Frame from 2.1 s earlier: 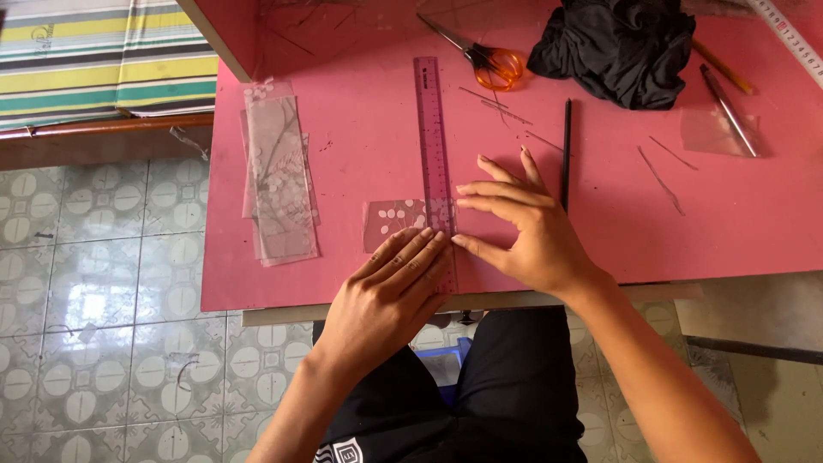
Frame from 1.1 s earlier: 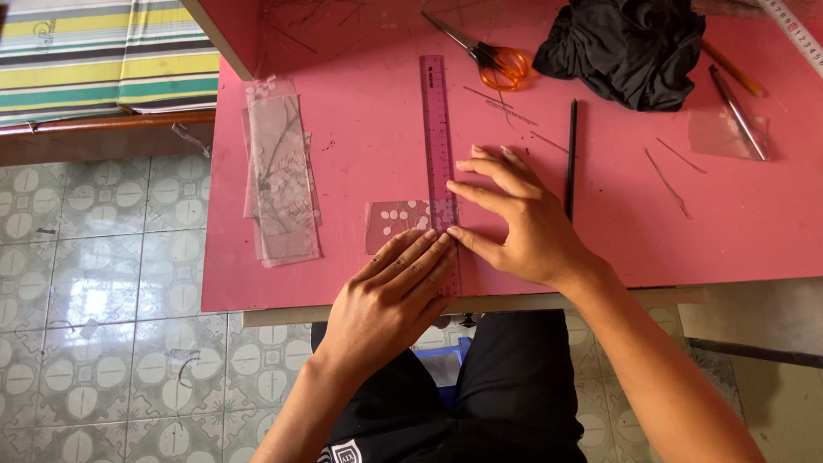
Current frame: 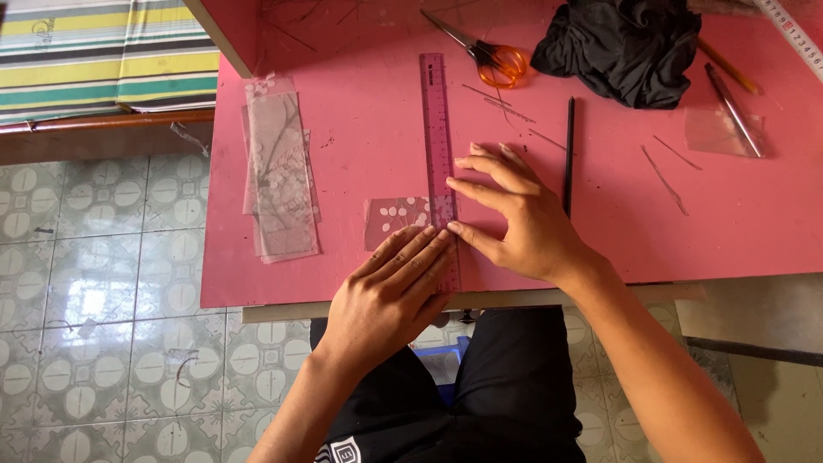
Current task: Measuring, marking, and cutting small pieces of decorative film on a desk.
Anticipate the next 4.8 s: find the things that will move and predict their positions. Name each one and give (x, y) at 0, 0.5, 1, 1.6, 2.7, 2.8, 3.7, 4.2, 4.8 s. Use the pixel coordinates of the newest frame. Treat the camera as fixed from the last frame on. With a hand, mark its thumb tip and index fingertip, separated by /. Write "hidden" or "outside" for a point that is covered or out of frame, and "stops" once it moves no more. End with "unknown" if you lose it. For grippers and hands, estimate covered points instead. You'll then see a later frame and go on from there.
left hand: (451, 284)/(456, 249) (452, 285)/(442, 260) (452, 282)/(442, 268) (451, 281)/(441, 269) (413, 253)/(425, 221) (416, 252)/(427, 217) stops

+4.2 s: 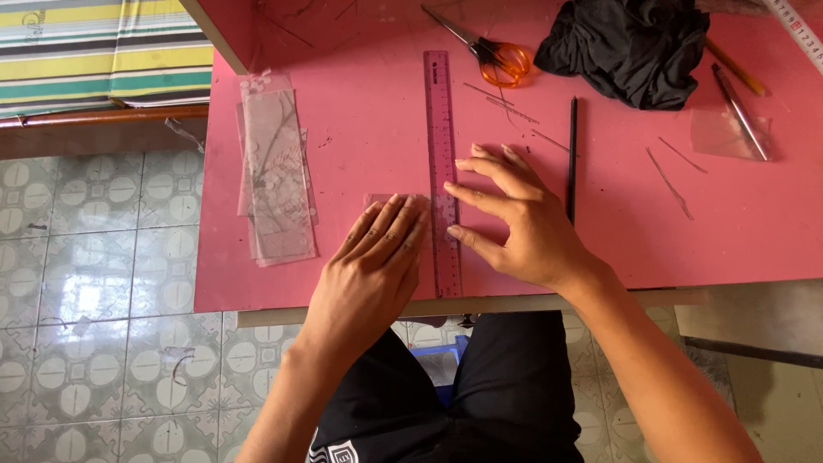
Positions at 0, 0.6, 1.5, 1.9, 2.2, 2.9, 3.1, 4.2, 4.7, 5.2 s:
black pen: (572, 161) (572, 161) (572, 161) (572, 161) (572, 161) (572, 161) (572, 161) (533, 176) (535, 157) (533, 206)
left hand: (418, 254)/(429, 218) (417, 255)/(430, 216) (416, 255)/(428, 218) (416, 255)/(428, 217) (416, 255)/(428, 217) (443, 261)/(448, 216) (440, 261)/(435, 234) (441, 266)/(437, 227) stops
right hand: (451, 228)/(444, 187) (451, 226)/(445, 186) (450, 228)/(445, 187) (450, 228)/(445, 187) (450, 226)/(445, 186) (469, 228)/(449, 177) (610, 165)/(553, 148) (487, 201)/(506, 193) (487, 169)/(507, 168) (485, 220)/(501, 216)

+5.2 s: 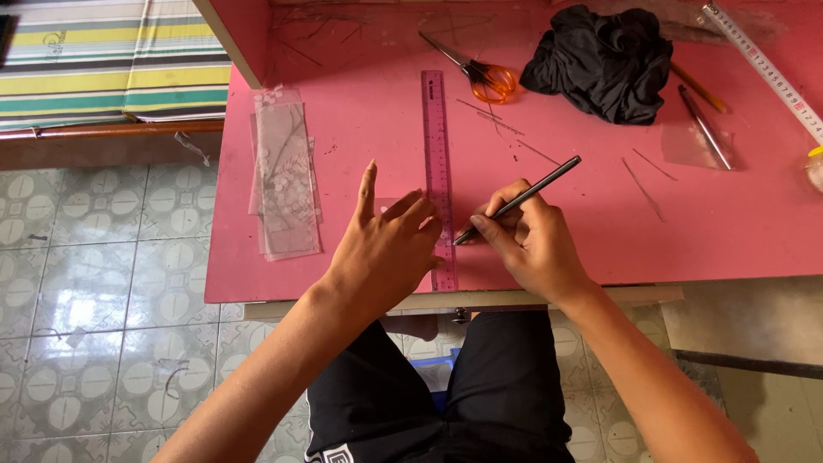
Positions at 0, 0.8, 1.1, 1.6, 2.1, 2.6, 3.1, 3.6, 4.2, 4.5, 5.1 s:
small translucent film piece with white leaf pattern: (411, 223) (411, 223) (411, 223) (404, 214) (396, 206) (414, 39) outside outside outside outside outside
black pen: (517, 201) (517, 177) (516, 160) (562, 131) (541, 149) stops
left hand: (436, 263)/(433, 224) (436, 263)/(435, 224) (438, 262)/(435, 223) (436, 257)/(435, 216) (401, 229)/(391, 198) (409, 40)/(404, 27) outside outside/(399, 16) outside outside outside
right hand: (476, 218)/(490, 214) (470, 199)/(486, 194) (481, 176)/(496, 177) (531, 150)/(538, 129) (434, 243)/(434, 211) (469, 92)/(480, 72) (520, 8)/(504, 15) (498, 76)/(496, 69) (487, 81)/(488, 81) (486, 87)/(489, 80) (507, 85)/(506, 66)

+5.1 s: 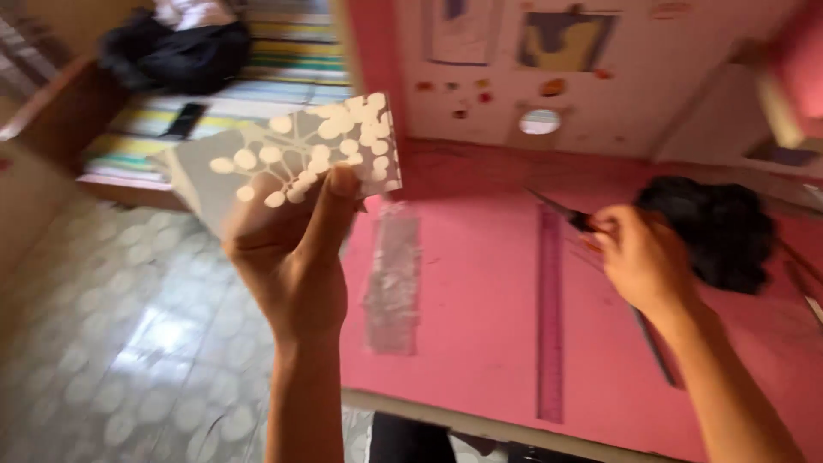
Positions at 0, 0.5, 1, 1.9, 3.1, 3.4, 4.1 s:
small translucent film piece with white leaf pattern: (289, 159) (211, 240) (274, 238) (486, 136) (519, 137) stops
orange-handled scissors: (580, 221) (544, 275) (509, 292) (561, 198) (579, 189) stops
left hand: (342, 169)/(341, 196) (267, 256)/(272, 266) (320, 265)/(312, 253) (530, 167)/(520, 161) (566, 170)/(556, 173) stops
right hand: (601, 236)/(602, 220) (559, 302)/(553, 273) (523, 323)/(498, 291) (552, 230)/(529, 194) (579, 233)/(537, 217) stops

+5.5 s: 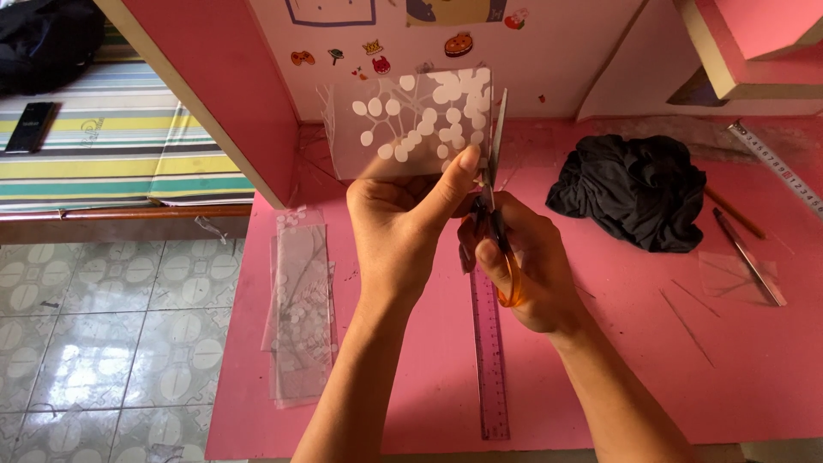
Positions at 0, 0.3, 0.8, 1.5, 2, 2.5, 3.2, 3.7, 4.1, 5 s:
small translucent film piece with white leaf pattern: (409, 123) (408, 124) (407, 123) (405, 124) (403, 123) (402, 123) (399, 123) (398, 123) (391, 136) (394, 176)
orange-handled scissors: (487, 207) (487, 207) (485, 209) (484, 213) (483, 213) (482, 214) (481, 214) (482, 215) (477, 220) (477, 225)
left hand: (472, 159)/(456, 185) (472, 158)/(454, 181) (471, 156)/(446, 189) (472, 157)/(448, 188) (468, 154)/(448, 184) (469, 154)/(443, 190) (467, 154)/(423, 202) (467, 153)/(421, 204) (441, 149)/(442, 160) (454, 151)/(441, 188)
right hand: (482, 242)/(453, 220) (477, 243)/(452, 221) (475, 242)/(455, 224) (470, 242)/(457, 225) (466, 239)/(457, 226) (463, 235)/(456, 227) (462, 236)/(454, 228) (461, 236)/(454, 227) (455, 249)/(459, 267) (469, 256)/(453, 252)

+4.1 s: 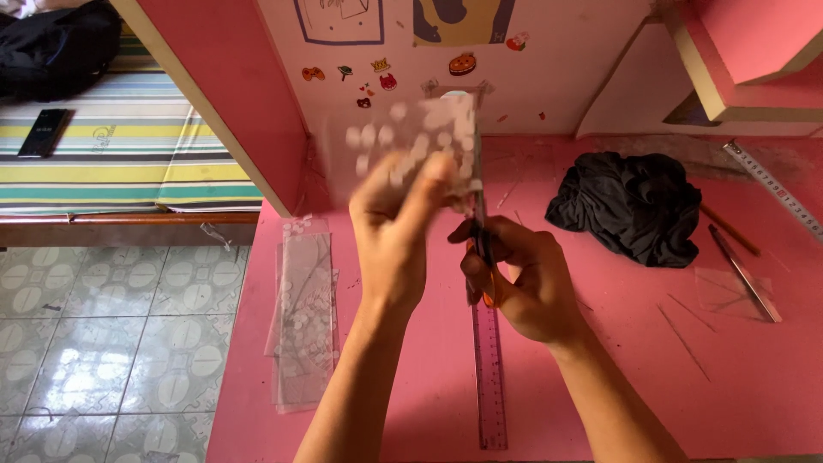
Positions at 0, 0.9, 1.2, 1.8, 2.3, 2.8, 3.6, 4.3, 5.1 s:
small translucent film piece with white leaf pattern: (400, 152) (401, 189) (408, 192) (414, 192) (412, 192) (413, 191) (411, 193) (410, 193) (413, 184)
orange-handled scissors: (480, 233) (480, 237) (485, 237) (488, 235) (487, 235) (487, 235) (486, 235) (487, 235) (520, 197)
left hand: (447, 164)/(448, 175) (459, 167)/(446, 201) (457, 172)/(448, 204) (467, 174)/(461, 204) (469, 176)/(462, 209) (466, 176)/(461, 196) (465, 178)/(458, 204) (468, 175)/(461, 201) (464, 166)/(462, 188)
right hand: (458, 260)/(462, 277) (472, 267)/(456, 262) (476, 263)/(460, 256) (476, 259)/(463, 251) (476, 260)/(462, 253) (475, 261)/(461, 249) (473, 260)/(459, 253) (471, 258)/(458, 254) (508, 208)/(482, 192)

